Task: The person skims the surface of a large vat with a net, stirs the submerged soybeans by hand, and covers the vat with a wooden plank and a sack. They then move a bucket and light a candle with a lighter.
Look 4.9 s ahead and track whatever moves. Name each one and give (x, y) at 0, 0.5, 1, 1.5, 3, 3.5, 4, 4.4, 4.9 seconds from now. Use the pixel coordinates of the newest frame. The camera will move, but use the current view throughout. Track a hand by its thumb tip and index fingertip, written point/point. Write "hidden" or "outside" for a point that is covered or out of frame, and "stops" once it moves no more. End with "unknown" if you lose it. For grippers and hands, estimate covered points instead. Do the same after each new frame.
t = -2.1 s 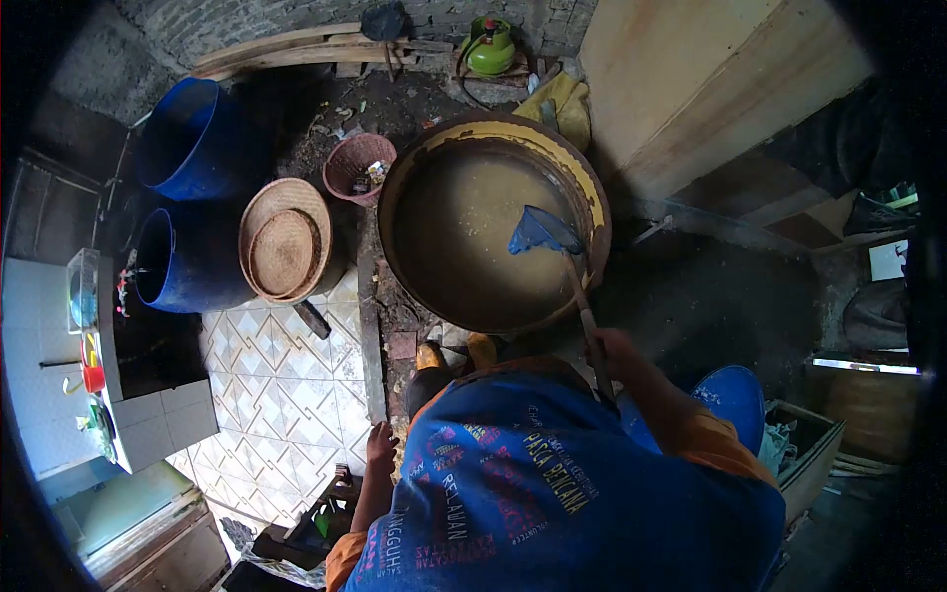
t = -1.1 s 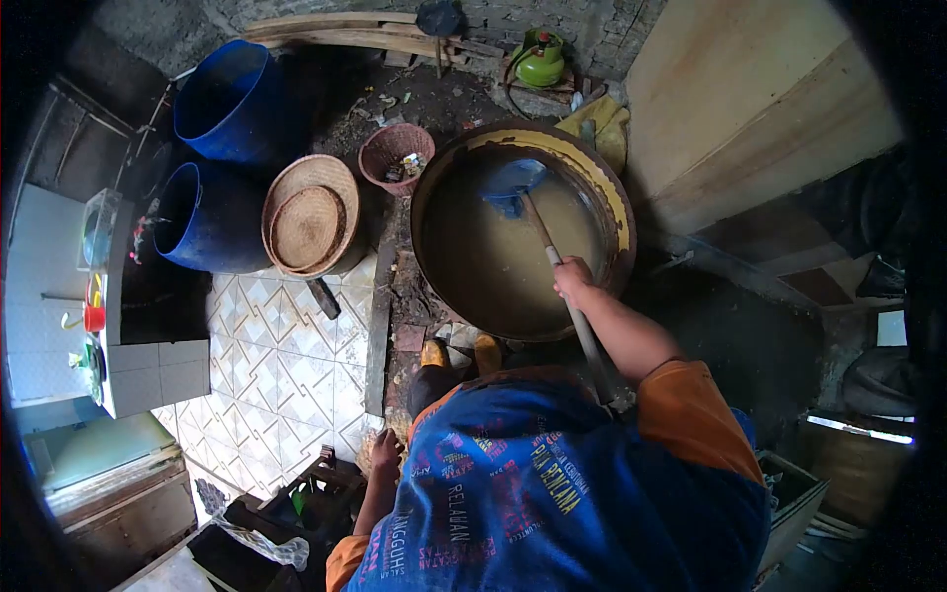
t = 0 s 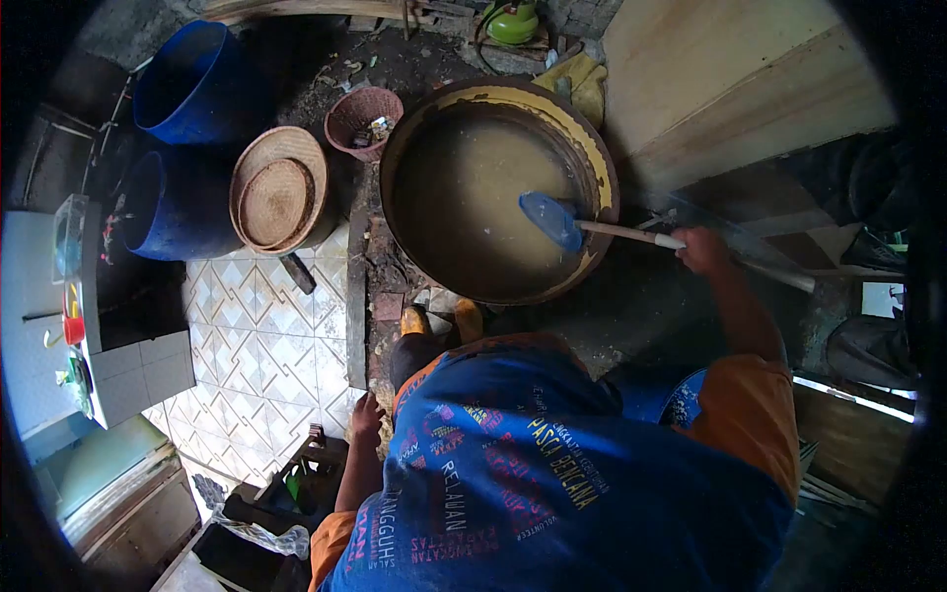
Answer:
blue skimming net with long handle: (607, 229) (566, 257) (488, 243) (501, 189) (554, 197) (496, 179) (533, 192) (607, 196) (608, 232)
left hand: (369, 388)/(372, 388) (374, 393)/(375, 391) (372, 391)/(373, 391) (376, 392)/(374, 388) (374, 391)/(372, 387) (383, 408)/(379, 410) (369, 385)/(373, 387) stops
right hand: (682, 250)/(677, 234) (646, 269)/(637, 254) (544, 283)/(542, 279) (534, 242)/(532, 244) (565, 236)/(563, 240) (519, 219)/(519, 221) (583, 254)/(586, 241) (672, 241)/(674, 224) (685, 249)/(677, 234)

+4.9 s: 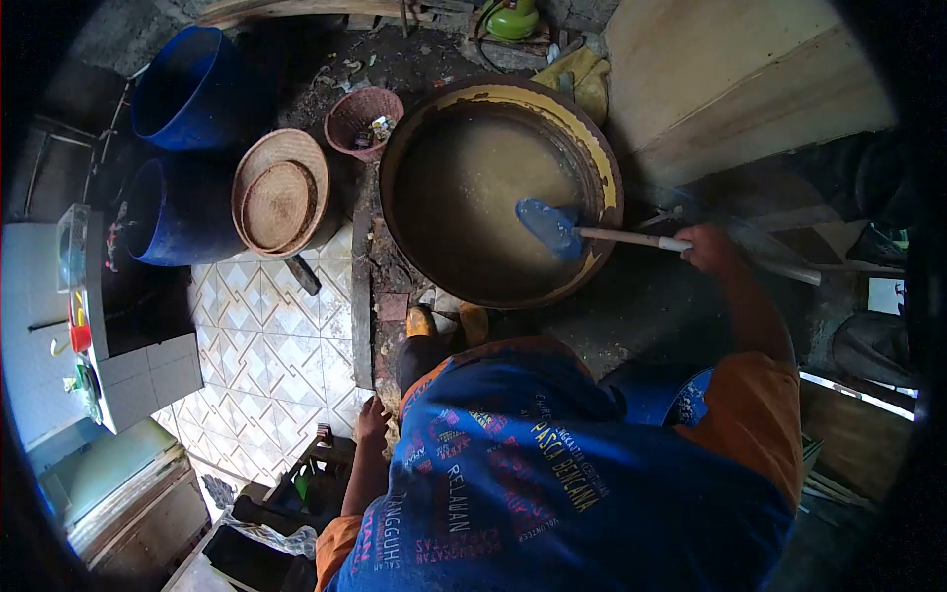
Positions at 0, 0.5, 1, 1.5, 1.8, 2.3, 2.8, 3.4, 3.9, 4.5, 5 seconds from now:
blue skimming net with long handle: (611, 235) (553, 269) (496, 230) (559, 265) (578, 266) (564, 204) (503, 180) (571, 204) (584, 257) (512, 253) (554, 267)
left hand: (375, 393)/(377, 392) (383, 395)/(379, 389) (378, 391)/(379, 390) (373, 380)/(377, 379) (383, 390)/(376, 384) (374, 395)/(375, 394) (390, 413)/(383, 413) (377, 389)/(378, 389) (378, 391)/(380, 391) (377, 393)/(379, 392) (384, 389)/(383, 384)
right hand: (690, 253)/(682, 237) (627, 287)/(620, 270) (548, 283)/(548, 275) (594, 334)/(586, 335) (589, 332)/(586, 335) (577, 242)/(576, 247) (528, 223)/(528, 225) (631, 268)/(631, 254) (654, 287)/(648, 270) (574, 298)/(572, 286) (594, 339)/(588, 335)

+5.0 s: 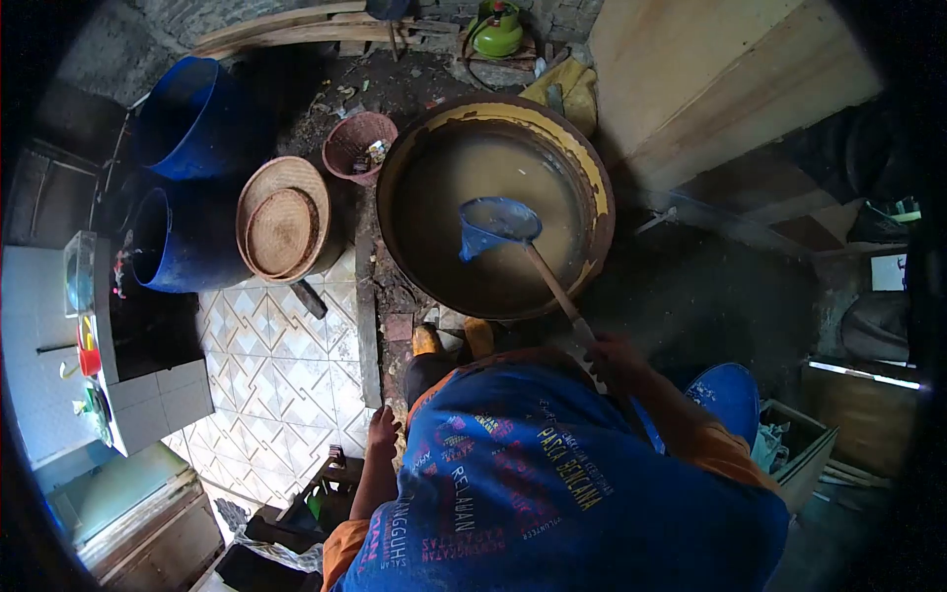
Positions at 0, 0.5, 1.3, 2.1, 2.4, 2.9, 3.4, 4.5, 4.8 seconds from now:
blue skimming net with long handle: (547, 275) (576, 274) (513, 196) (583, 237) (562, 278) (528, 277) (570, 303) (497, 198) (493, 203)
right hand: (591, 342)/(586, 339) (595, 328)/(589, 335) (537, 235)/(538, 238) (655, 271)/(653, 256) (635, 296)/(631, 285) (594, 329)/(592, 323) (598, 352)/(590, 359) (523, 239)/(529, 238) (535, 253)/(537, 248)

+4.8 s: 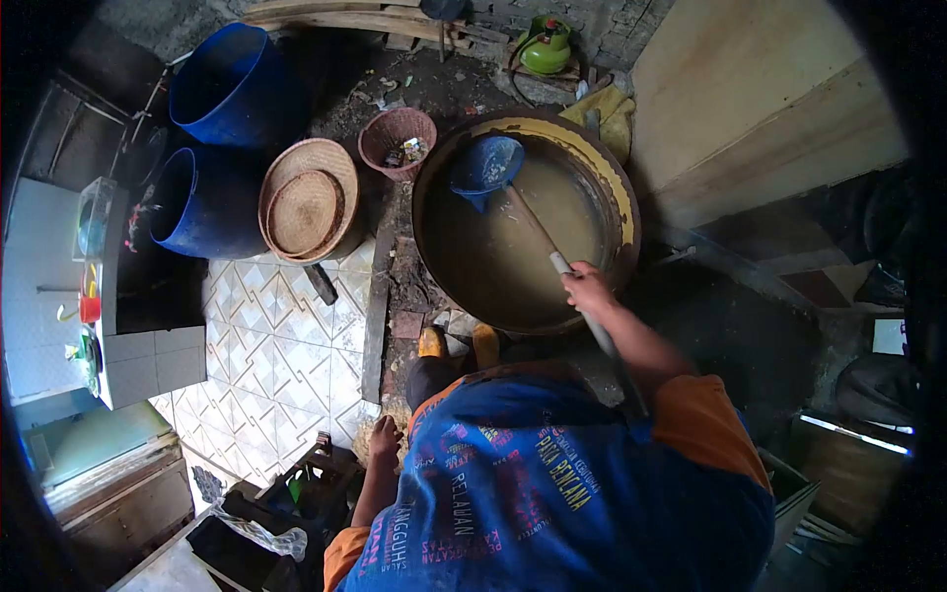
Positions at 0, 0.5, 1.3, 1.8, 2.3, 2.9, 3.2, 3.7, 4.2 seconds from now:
blue skimming net with long handle: (530, 218) (622, 262) (587, 318) (595, 266) (558, 217) (579, 227) (628, 260) (550, 300) (527, 244)
left hand: (394, 414)/(394, 411) (388, 399)/(387, 399) (387, 390)/(388, 389) (385, 398)/(386, 397) (384, 408)/(387, 408) (388, 408)/(389, 408) (389, 400)/(390, 400) (393, 406)/(394, 407) (389, 400)/(391, 403)
right hand: (564, 272)/(565, 268) (677, 309)/(680, 296) (614, 370)/(606, 374) (605, 304)/(602, 310) (569, 259)/(575, 263) (627, 287)/(628, 275) (688, 301)/(689, 282) (617, 336)/(615, 320) (566, 315)/(568, 302)

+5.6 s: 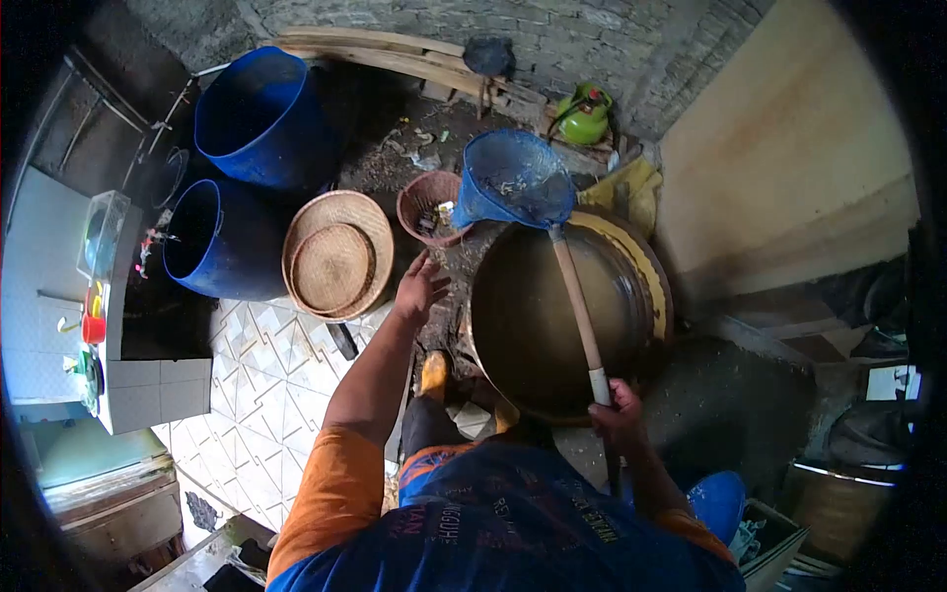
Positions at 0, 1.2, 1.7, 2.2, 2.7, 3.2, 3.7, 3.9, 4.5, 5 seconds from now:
blue skimming net with long handle: (573, 284) (450, 254) (455, 236) (451, 249) (454, 260) (448, 258) (440, 240) (435, 251) (441, 255) (403, 225)
left hand: (430, 254)/(429, 247) (346, 330)/(349, 331) (329, 397)/(330, 401) (342, 389)/(344, 391) (368, 388)/(370, 383) (383, 374)/(389, 376) (398, 382)/(407, 384) (398, 383)/(405, 377) (410, 383)/(413, 375) (371, 345)/(366, 335)
right hand: (593, 403)/(598, 386) (435, 275)/(433, 289) (431, 270)/(430, 283) (427, 266)/(422, 282) (431, 271)/(427, 291) (424, 272)/(419, 292) (410, 263)/(407, 274) (415, 266)/(408, 280) (416, 268)/(415, 286) (399, 275)/(413, 270)

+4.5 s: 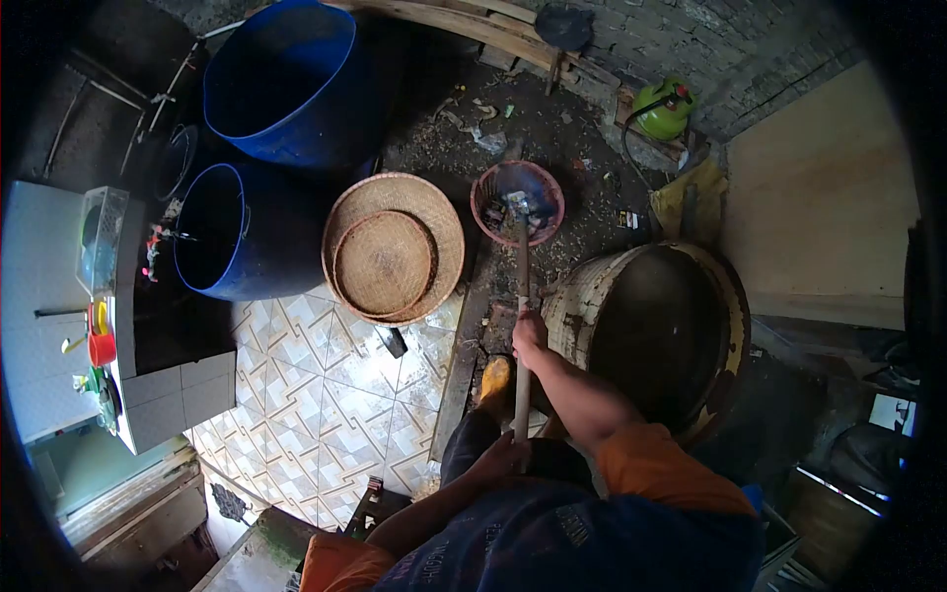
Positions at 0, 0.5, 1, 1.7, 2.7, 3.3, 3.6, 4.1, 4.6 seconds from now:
blue skimming net with long handle: (522, 262) (484, 227) (427, 215) (451, 218) (474, 251) (474, 251) (474, 251) (474, 251) hidden
left hand: (525, 441)/(520, 425) (483, 404)/(473, 390) (437, 301)/(432, 305) (422, 309)/(416, 308) (454, 427)/(445, 420) (556, 507)/(540, 494) (566, 510)/(556, 494) (574, 519)/(562, 501) (579, 515)/(562, 499)
right hand: (525, 302)/(518, 319) (511, 316)/(521, 305) (561, 435)/(563, 424) (580, 472)/(581, 465) (590, 477)/(592, 469) (661, 494)/(662, 485) (674, 457)/(676, 447) (618, 398)/(611, 389) (637, 335)/(638, 323)

